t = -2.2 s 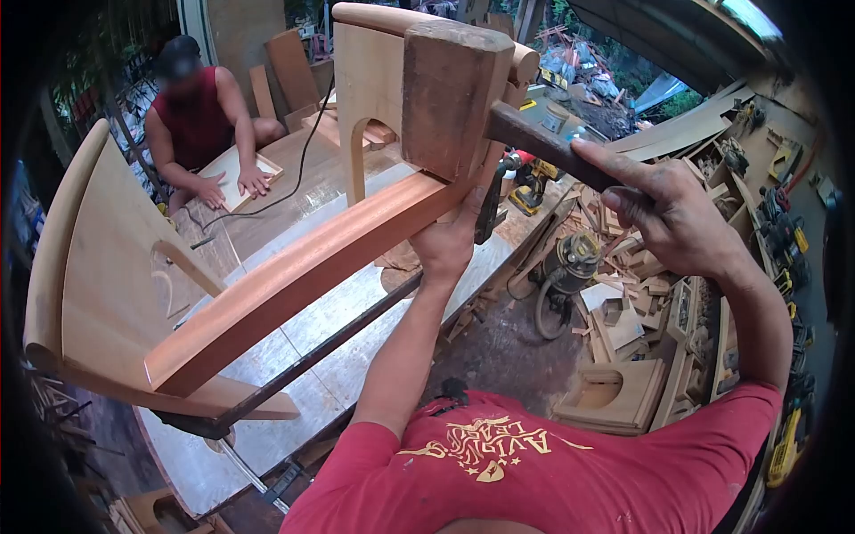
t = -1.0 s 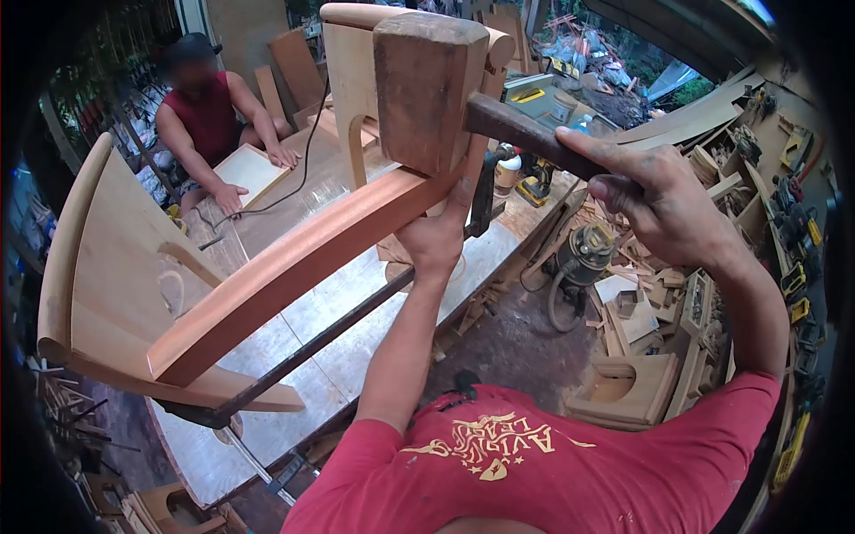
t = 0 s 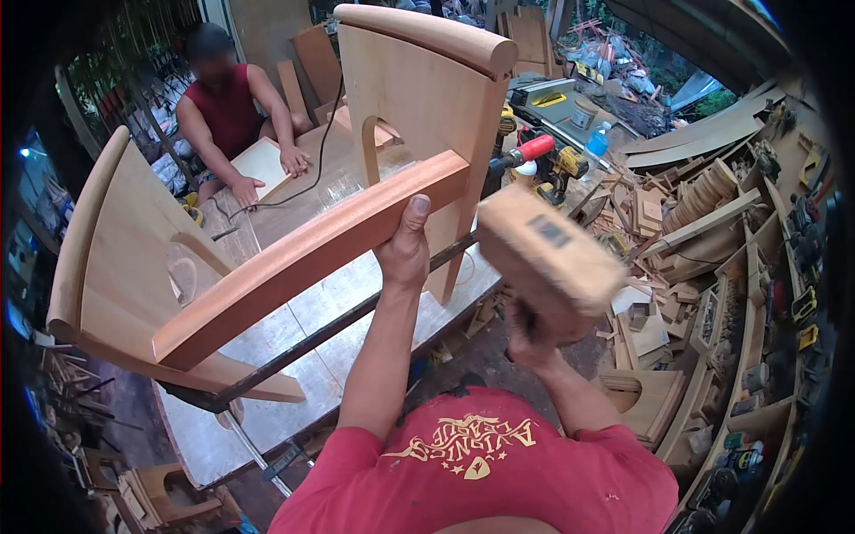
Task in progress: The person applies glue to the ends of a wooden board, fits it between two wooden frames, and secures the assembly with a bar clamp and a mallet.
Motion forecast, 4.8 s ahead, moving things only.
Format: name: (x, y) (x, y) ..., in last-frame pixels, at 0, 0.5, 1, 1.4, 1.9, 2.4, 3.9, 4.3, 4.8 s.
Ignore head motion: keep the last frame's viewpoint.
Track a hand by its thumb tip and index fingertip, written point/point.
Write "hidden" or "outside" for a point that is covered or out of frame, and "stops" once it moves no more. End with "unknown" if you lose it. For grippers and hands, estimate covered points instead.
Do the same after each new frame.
wooden mallet: (548, 264) (494, 253) (515, 260) (546, 260) (518, 209) (507, 194) stops
long dark bar clamp with red handle: (361, 310) (361, 310) (361, 310) (361, 310) (361, 310) (425, 266) stops
left hand: (420, 200)/(399, 169) (417, 203)/(398, 172) (417, 202)/(399, 173) (402, 242)/(393, 215) (178, 391)/(140, 386) (163, 369)/(145, 368) (153, 376)/(150, 359) stops
right hand: (505, 311)/(513, 285) (467, 295)/(474, 273) (481, 301)/(490, 276) (549, 294)/(555, 276) (515, 233)/(512, 218) (567, 138)/(543, 103) (542, 118)/(542, 115) (563, 129)/(563, 117) (563, 129)/(556, 109)

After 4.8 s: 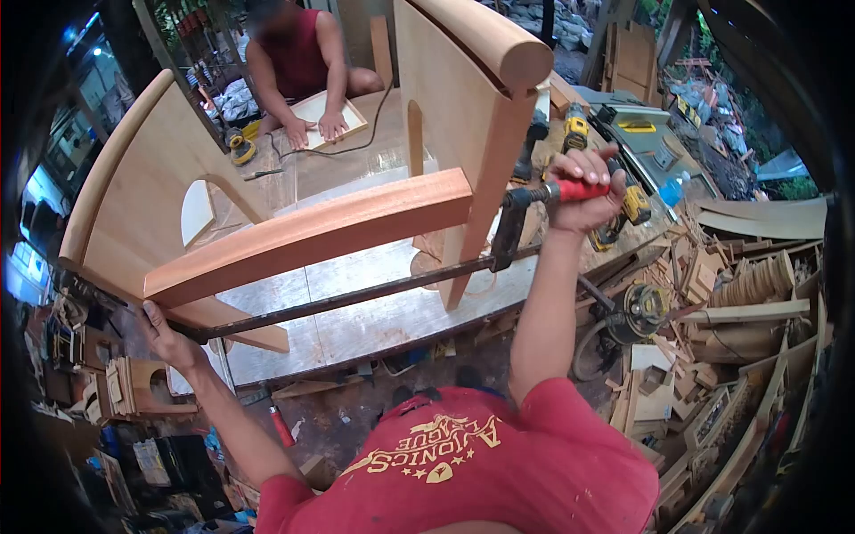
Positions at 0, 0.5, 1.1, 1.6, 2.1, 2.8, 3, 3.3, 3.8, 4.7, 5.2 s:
long dark bar clamp with red handle: (403, 284) (402, 285) (383, 289) (302, 319) (301, 316) (401, 288) (417, 283) (434, 278) stops
left hand: (144, 303)/(145, 291) (141, 306)/(144, 290) (169, 305)/(147, 296) (182, 308)/(142, 296) (170, 310)/(152, 293) (160, 310)/(148, 296) (158, 310)/(148, 297) (157, 311)/(149, 299) (157, 313)/(146, 300) (149, 321)/(143, 301) (149, 322)/(149, 296)
right hand: (623, 175)/(620, 148) (607, 156)/(603, 142) (623, 174)/(619, 159) (610, 158)/(611, 153) (610, 157)/(602, 145) (605, 159)/(607, 158) (596, 153)/(601, 178) (620, 177)/(621, 151) (612, 165)/(612, 146) (615, 179)/(624, 152) (605, 168)/(614, 159)

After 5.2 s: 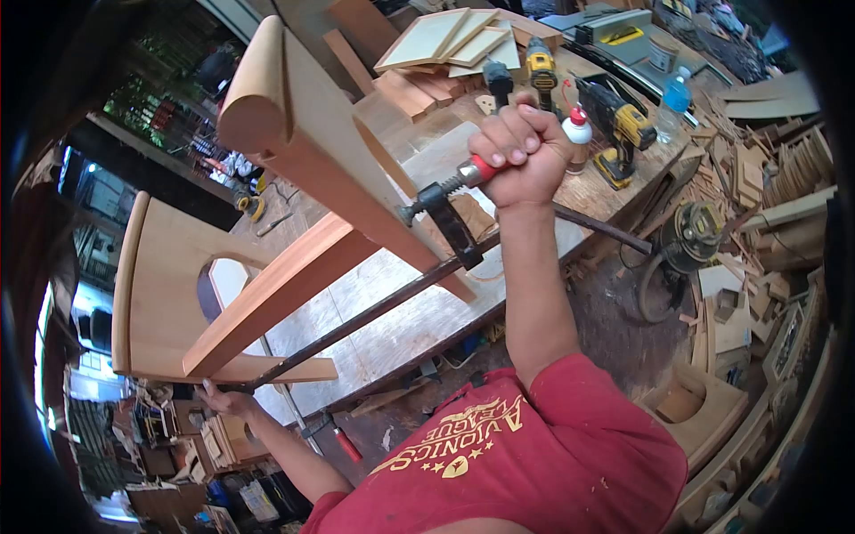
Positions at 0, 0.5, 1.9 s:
long dark bar clamp with red handle: (414, 287) (376, 308) (326, 336)
left hand: (200, 390)/(198, 369) (206, 381)/(198, 374) (241, 423)/(244, 421)
right hand: (532, 111)/(533, 97) (525, 106)/(517, 95) (600, 207)/(603, 190)

